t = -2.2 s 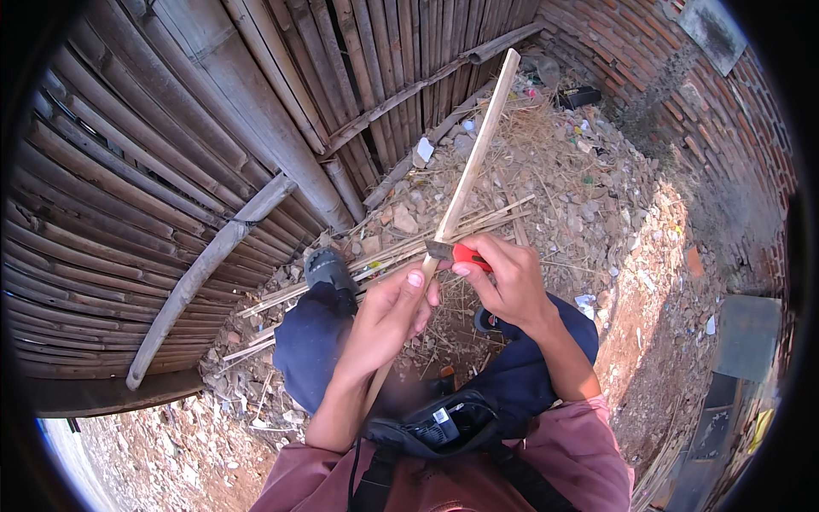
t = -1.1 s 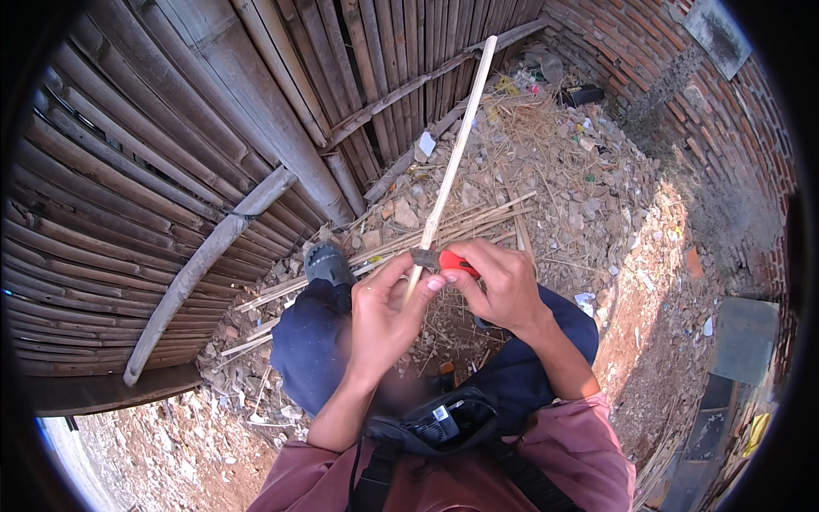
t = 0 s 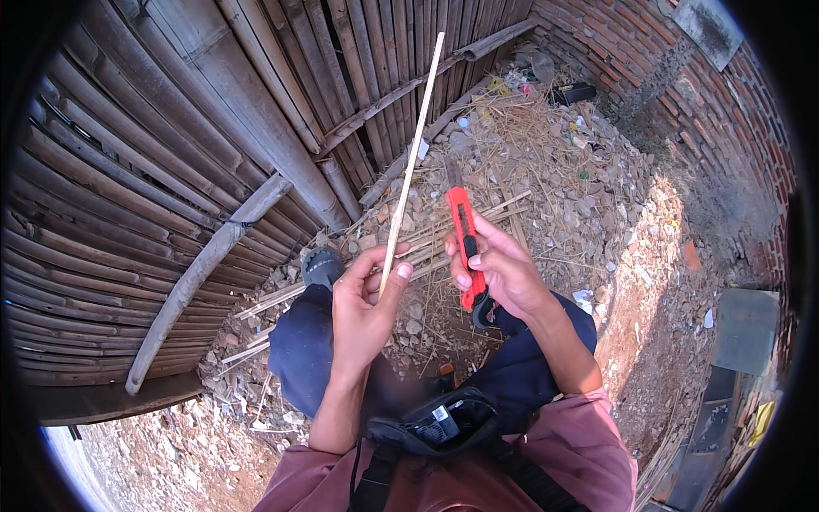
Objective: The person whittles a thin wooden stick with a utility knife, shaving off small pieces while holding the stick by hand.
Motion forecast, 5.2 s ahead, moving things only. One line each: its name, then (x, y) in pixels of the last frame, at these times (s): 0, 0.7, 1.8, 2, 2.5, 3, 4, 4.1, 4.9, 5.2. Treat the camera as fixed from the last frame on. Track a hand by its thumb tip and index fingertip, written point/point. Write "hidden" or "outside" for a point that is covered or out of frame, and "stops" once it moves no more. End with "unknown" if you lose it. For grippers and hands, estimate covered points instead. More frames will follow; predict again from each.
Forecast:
right hand: (471, 258)/(446, 205) (470, 261)/(452, 195) (469, 260)/(450, 193) (470, 247)/(449, 195) (470, 243)/(450, 198) (477, 240)/(458, 195) (473, 259)/(457, 186) (471, 258)/(455, 187) (467, 269)/(454, 191) (467, 270)/(454, 194)

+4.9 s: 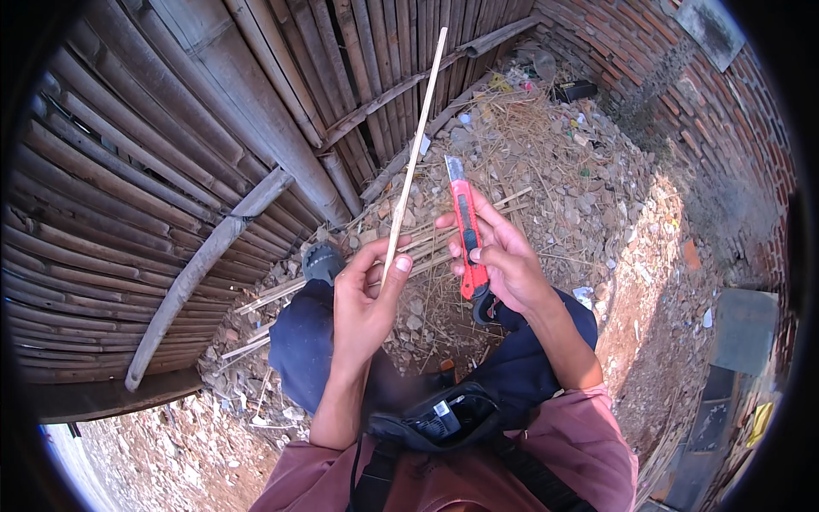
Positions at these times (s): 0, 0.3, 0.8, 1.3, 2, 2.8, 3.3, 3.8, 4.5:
red utility knife: (467, 230) (469, 236) (449, 264) (448, 265) (449, 255) (451, 255) (446, 256) stops
left hand: (405, 257)/(405, 241) (409, 261)/(404, 237) (437, 284)/(413, 236) (433, 281)/(416, 238) (430, 268)/(416, 242) (426, 268)/(417, 240) (421, 263)/(411, 249) (417, 262)/(412, 253) (416, 252)/(405, 256)
right hand: (471, 263)/(457, 186) (470, 264)/(457, 188) (440, 277)/(428, 236) (435, 276)/(432, 244) (439, 266)/(436, 233) (435, 265)/(437, 236) (440, 265)/(438, 244) (438, 268)/(437, 250) (444, 266)/(431, 243)

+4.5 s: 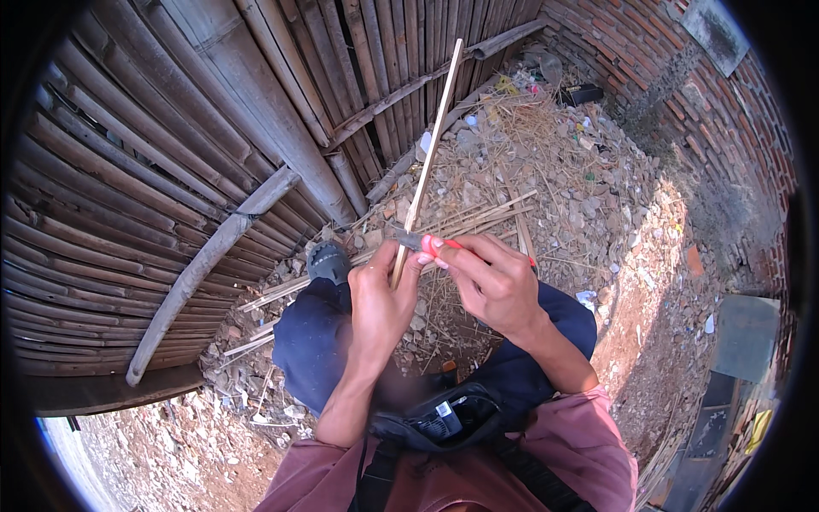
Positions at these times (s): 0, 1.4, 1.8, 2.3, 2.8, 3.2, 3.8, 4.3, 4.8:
left hand: (423, 252)/(411, 256) (429, 257)/(427, 263) (431, 263)/(416, 259) (430, 263)/(421, 261) (424, 263)/(434, 255) (417, 269)/(424, 256) (429, 269)/(415, 250) (430, 271)/(414, 253) (430, 268)/(416, 258)
right hand: (451, 267)/(438, 244) (447, 257)/(453, 239) (448, 259)/(457, 242) (444, 256)/(455, 241) (458, 233)/(450, 240) (440, 263)/(448, 245) stops

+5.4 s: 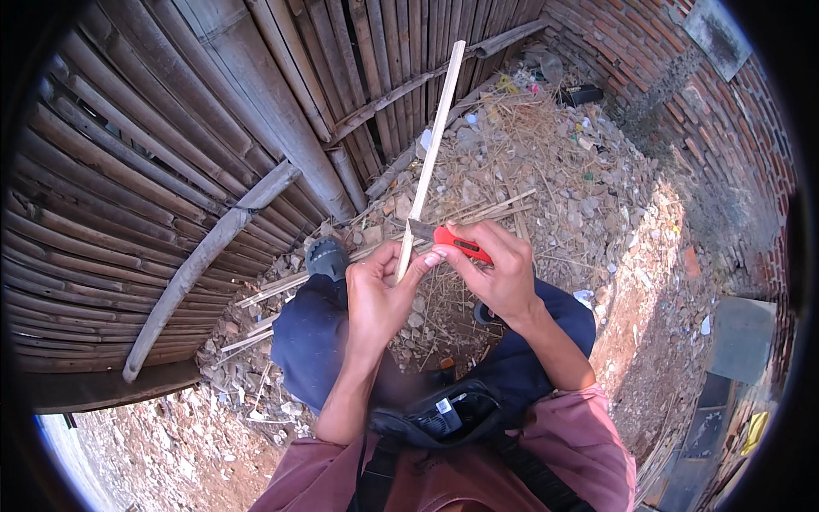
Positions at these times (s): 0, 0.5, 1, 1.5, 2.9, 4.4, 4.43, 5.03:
right hand: (442, 251)/(451, 230) (445, 253)/(455, 234) (439, 266)/(439, 242) (439, 261)/(440, 233) (441, 261)/(435, 231) (454, 247)/(447, 224) (454, 247)/(449, 226) (456, 244)/(450, 241)

